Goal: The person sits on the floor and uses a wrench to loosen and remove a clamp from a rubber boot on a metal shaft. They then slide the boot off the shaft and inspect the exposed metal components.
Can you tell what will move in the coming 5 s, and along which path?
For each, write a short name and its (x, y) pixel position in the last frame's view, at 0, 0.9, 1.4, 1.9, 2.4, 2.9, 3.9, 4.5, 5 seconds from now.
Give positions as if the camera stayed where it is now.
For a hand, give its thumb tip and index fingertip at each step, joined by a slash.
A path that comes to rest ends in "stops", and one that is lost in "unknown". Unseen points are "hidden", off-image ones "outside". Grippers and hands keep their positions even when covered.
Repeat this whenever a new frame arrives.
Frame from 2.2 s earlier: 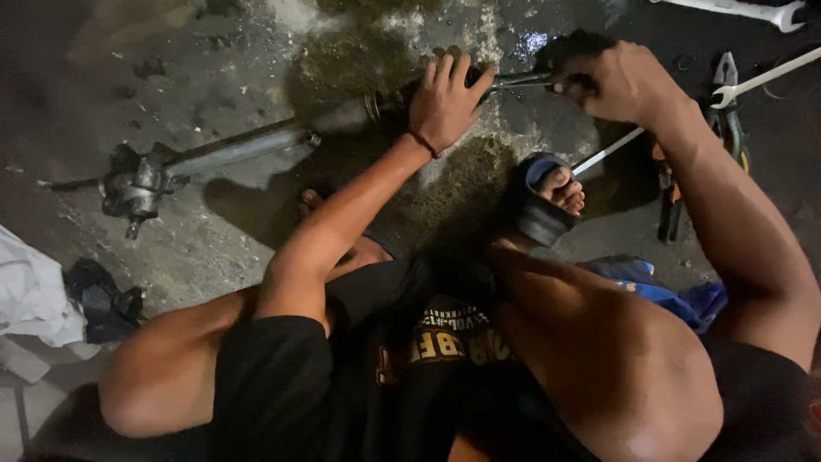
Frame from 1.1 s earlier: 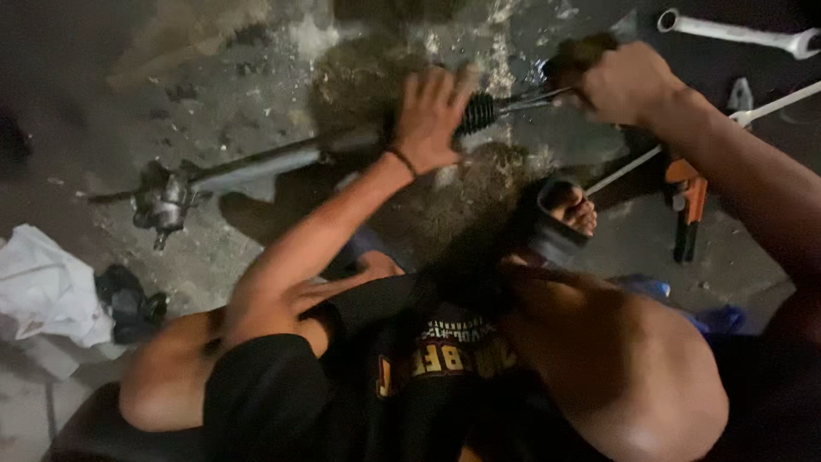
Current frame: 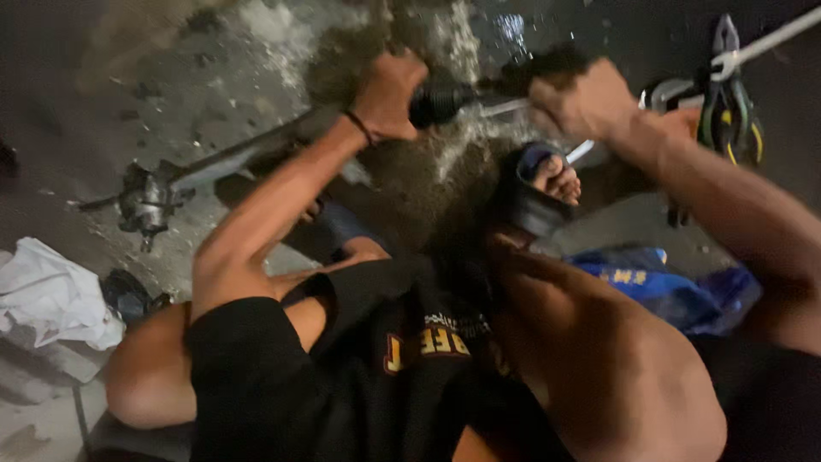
metal steering rack shaft: (295, 133) (278, 132) (286, 130) (281, 139) (283, 126) (289, 141) (288, 128) (282, 127) (279, 122)
black ribbed rubber boot: (423, 105) (432, 96) (445, 99) (433, 107) (434, 98) (445, 95) (438, 89) stops
green-handled screwdriver: (529, 104) (543, 70) (528, 110) (526, 114) (516, 97) (544, 112) (514, 103) (510, 116) (509, 107)
left hand: (415, 119)/(420, 71) (442, 98)/(440, 70) (455, 116)/(462, 71) (446, 101)/(460, 72) (459, 114)/(461, 75) (453, 115)/(464, 63) (466, 109)/(469, 77) (467, 106)/(466, 82) (466, 108)/(467, 84)
right hand: (525, 107)/(545, 92) (511, 115)/(531, 112) (524, 116)/(533, 103) (513, 118)/(525, 100) (511, 113)/(522, 97) (564, 134)/(559, 112) (539, 114)/(532, 109) (529, 122)/(524, 115) (520, 119)/(518, 123)

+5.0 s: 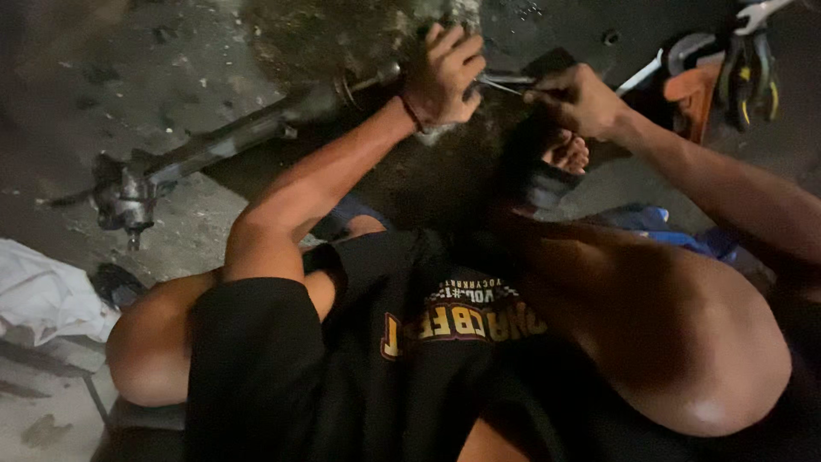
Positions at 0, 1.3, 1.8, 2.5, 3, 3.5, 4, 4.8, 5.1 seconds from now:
black ribbed rubber boot: (446, 72) (442, 82) (444, 77) (443, 57) (446, 59) (448, 52) (430, 47) (432, 59) (429, 61)
green-handled screwdriver: (523, 94) (520, 99) (522, 85) (524, 61) (536, 53) (510, 75) (527, 54) (521, 68) (515, 72)
left hand: (477, 94)/(477, 69) (477, 100)/(477, 72) (473, 94)/(476, 64) (468, 74)/(462, 32) (466, 75)/(468, 34) (471, 69)/(466, 26) (462, 68)/(453, 13) (457, 74)/(455, 31) (459, 77)/(460, 32)
right hand: (536, 106)/(534, 110) (516, 105)/(543, 115) (517, 83)/(555, 80) (522, 74)/(548, 73) (558, 62)/(546, 49) (519, 108)/(515, 65) (548, 58)/(541, 45) (546, 75)/(538, 64) (540, 83)/(517, 61)

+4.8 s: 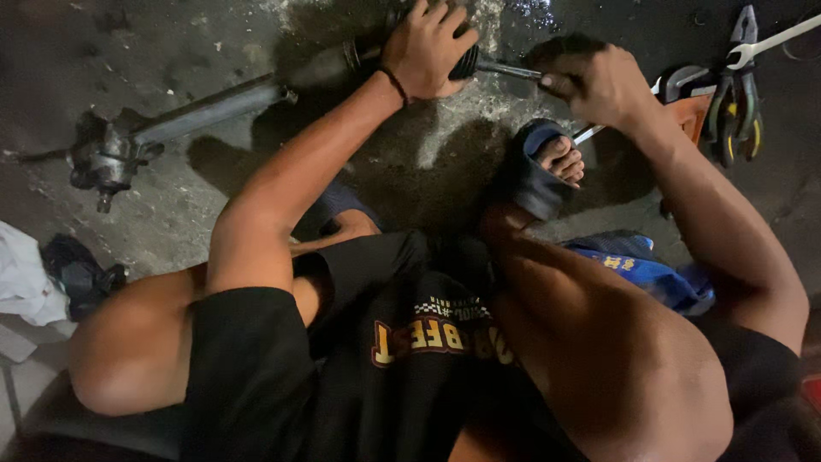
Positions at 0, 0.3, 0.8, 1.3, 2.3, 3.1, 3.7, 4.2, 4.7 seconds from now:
metal steering rack shaft: (280, 87) (279, 90) (276, 95) (275, 95) (282, 101) (275, 76) (285, 78) (280, 85) (266, 104)
black ribbed rubber boot: (443, 56) (439, 58) (439, 61) (436, 57) (440, 64) (442, 40) (432, 43) (435, 44) (462, 51)
green-handled screwdriver: (534, 76) (528, 79) (525, 91) (524, 81) hidden hidden hidden (668, 48) (668, 48)
left hand: (465, 75)/(470, 32) (467, 78)/(474, 33) (471, 81)/(473, 38) (472, 78)/(476, 39) (476, 80)/(479, 41) (476, 55)/(485, 22) (448, 74)/(462, 19) (449, 74)/(462, 14) (455, 97)/(483, 24)
right hand: (554, 87)/(547, 75) (548, 93)/(528, 69) (548, 98)/(533, 85) (544, 90)/(525, 61) (543, 60)/(561, 47) (525, 74)/(525, 61) (561, 98)/(567, 89) (547, 94)/(553, 72) (542, 95)/(540, 73)

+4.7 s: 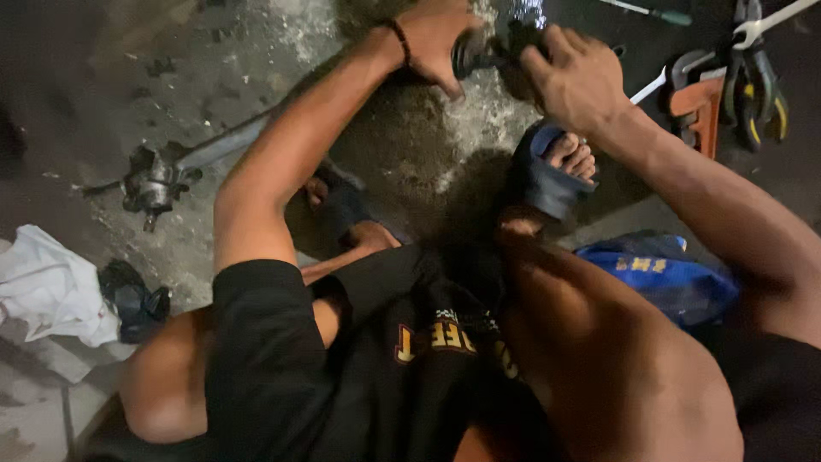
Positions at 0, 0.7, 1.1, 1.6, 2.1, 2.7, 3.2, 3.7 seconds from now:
metal steering rack shaft: (280, 118) (287, 127) (299, 110) (283, 128) (298, 111) (289, 115) (292, 122) (278, 132)
black ribbed rubber boot: (459, 54) (466, 78) (479, 63) (469, 78) (477, 63) (462, 73) (457, 90) (471, 112)
left hand: (456, 98)/(477, 27) (470, 109)/(479, 62) (483, 88)/(483, 57) (464, 106)/(472, 69) (496, 83)/(492, 42) (447, 106)/(455, 44) (455, 113)/(466, 71) (465, 115)/(482, 77)
right hand: (537, 84)/(532, 63) (516, 94)/(513, 69) (519, 87)/(527, 70) (538, 95)/(519, 60) (521, 87)/(552, 84) (539, 102)/(542, 77) (515, 115)/(533, 100) (517, 120)/(543, 117)

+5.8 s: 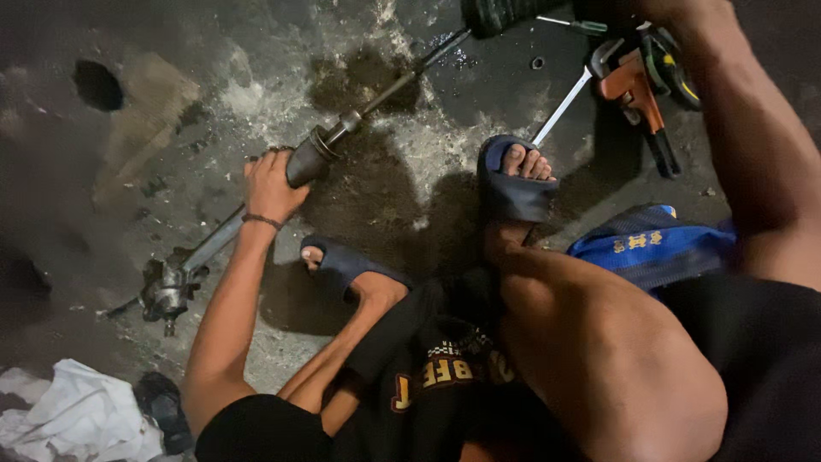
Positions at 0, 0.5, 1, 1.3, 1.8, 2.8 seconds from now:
metal steering rack shaft: (267, 195) (269, 207) (281, 195) (286, 202) (277, 193) (269, 206)
left hand: (307, 186)/(292, 155) (322, 192)/(292, 158) (261, 271)/(232, 240) (315, 236)/(278, 211) (398, 142)/(376, 121) (358, 171)/(307, 143)

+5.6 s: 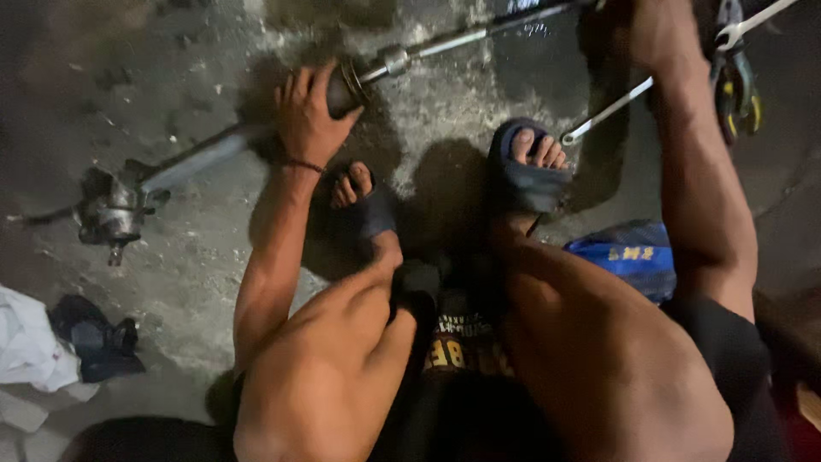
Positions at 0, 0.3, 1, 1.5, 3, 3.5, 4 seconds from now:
metal steering rack shaft: (276, 118) (273, 124) (287, 118) (284, 120) (267, 131) (295, 128) (346, 27)
left hand: (359, 108)/(333, 61) (360, 109)/(333, 62) (388, 96)/(353, 49) (397, 91)/(357, 44) (347, 133)/(302, 72) (273, 155)/(253, 131) (338, 56)/(305, 28)
right hand: (622, 7)/outside (655, 0)/outside (639, 14)/(646, 8) (637, 20)/(643, 16) outside unknown

